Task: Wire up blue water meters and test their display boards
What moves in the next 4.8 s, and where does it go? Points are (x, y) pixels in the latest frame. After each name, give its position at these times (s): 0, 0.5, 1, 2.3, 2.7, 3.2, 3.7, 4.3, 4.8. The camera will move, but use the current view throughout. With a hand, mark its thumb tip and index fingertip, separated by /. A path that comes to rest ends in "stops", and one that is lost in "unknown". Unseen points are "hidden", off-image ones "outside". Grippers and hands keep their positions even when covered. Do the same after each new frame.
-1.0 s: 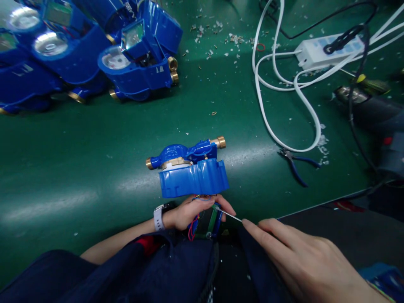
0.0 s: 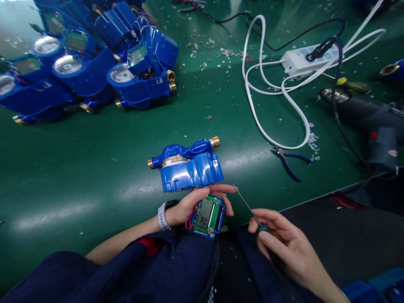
screwdriver with dark green handle: (254, 216) (253, 220) (248, 213) (246, 222) (241, 224) (250, 220) (239, 218) (242, 240) (237, 232)
LCD display board in blue tray: (207, 215) (206, 216) (206, 215) (208, 218) (208, 215) (203, 221) (190, 235) (194, 225) (195, 220)
left hand: (210, 187)/(237, 191) (213, 189)/(233, 203) (213, 191)/(232, 203) (217, 196)/(227, 209) (213, 193)/(225, 206) (192, 190)/(225, 193) (162, 276)/(212, 205) (194, 251)/(212, 205) (196, 244)/(212, 202)
right hand: (262, 227)/(250, 212) (277, 233)/(251, 224) (286, 221)/(251, 221) (277, 238)/(244, 224) (257, 238)/(237, 224) (255, 234)/(243, 219) (250, 236)/(236, 218) (266, 256)/(242, 244) (261, 244)/(234, 236)

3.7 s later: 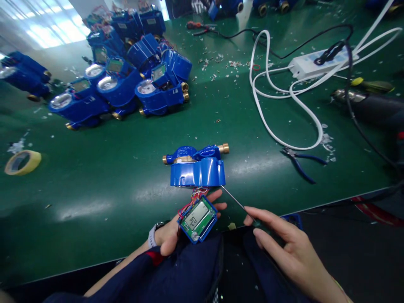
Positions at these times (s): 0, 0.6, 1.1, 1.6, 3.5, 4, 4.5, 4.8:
screwdriver with dark green handle: (245, 210) (248, 230) (243, 223) (249, 225) hidden (237, 232) (235, 231) (234, 231)
LCD display board in blue tray: (199, 220) (202, 213) (204, 210) (212, 211) (208, 212) (201, 216) stops
left hand: (174, 247)/(219, 198) (202, 234)/(219, 198) (204, 231)/(219, 196) (212, 239)/(227, 201) (210, 227)/(226, 202) (201, 217)/(208, 205) (208, 220)/(215, 212) (208, 220)/(216, 210)
right hand: (256, 227)/(242, 210) (272, 245)/(247, 233) (267, 234)/(241, 227) (271, 238)/(243, 225) unknown

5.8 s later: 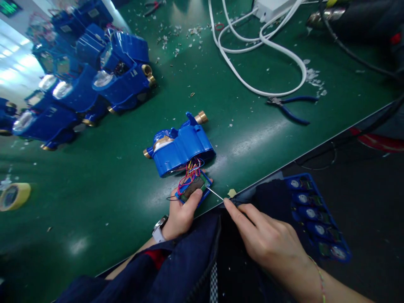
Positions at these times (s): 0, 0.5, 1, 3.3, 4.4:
screwdriver with dark green handle: (226, 201) (219, 198) (278, 180) (252, 120) (252, 120)
LCD display board in blue tray: (194, 188) (192, 186) (197, 182) (187, 158) (193, 158)
left hand: (202, 187)/(206, 176) (199, 185)/(200, 168) (202, 183)/(202, 169) (180, 147)/(189, 138) (200, 162)/(194, 143)
right hand: (248, 217)/(224, 201) (229, 215)/(213, 197) (265, 177)/(260, 155) unknown

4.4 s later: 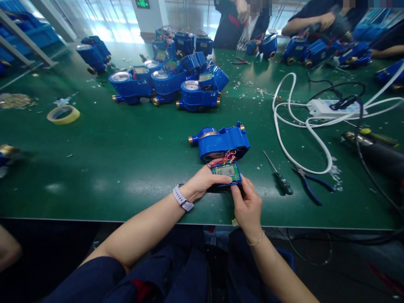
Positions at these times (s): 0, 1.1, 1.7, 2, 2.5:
left hand: (235, 181)/(234, 165) (229, 180)/(235, 162) (234, 180)/(236, 169) (235, 177)/(236, 170) (233, 171)/(233, 171)

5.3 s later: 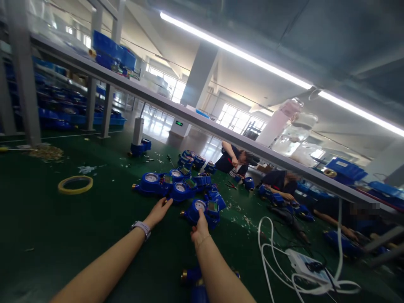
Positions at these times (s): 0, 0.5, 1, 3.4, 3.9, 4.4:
blue water meter with dial and display: (202, 213) (203, 213) (217, 224) hidden hidden hidden
blue water meter with dial and display: (183, 191) (183, 191) (185, 195) (266, 245) (254, 237) (238, 232)
left hand: (172, 199)/(168, 200) (176, 202)/(171, 201) (182, 191)/(176, 194) (241, 231)/(230, 230) (238, 231)/(233, 230) (236, 232)/(230, 231)
right hand: (198, 210)/(196, 215) (200, 210)/(198, 214) (219, 217)/(215, 220) unknown

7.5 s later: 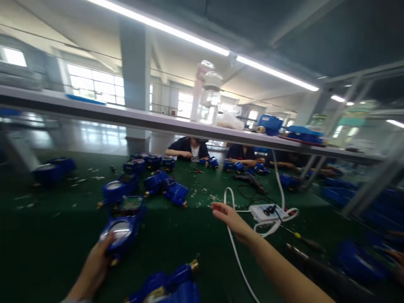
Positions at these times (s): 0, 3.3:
left hand: (115, 234)/(120, 233) (121, 291)/(128, 275)
right hand: (210, 210)/(210, 203) outside/(281, 298)

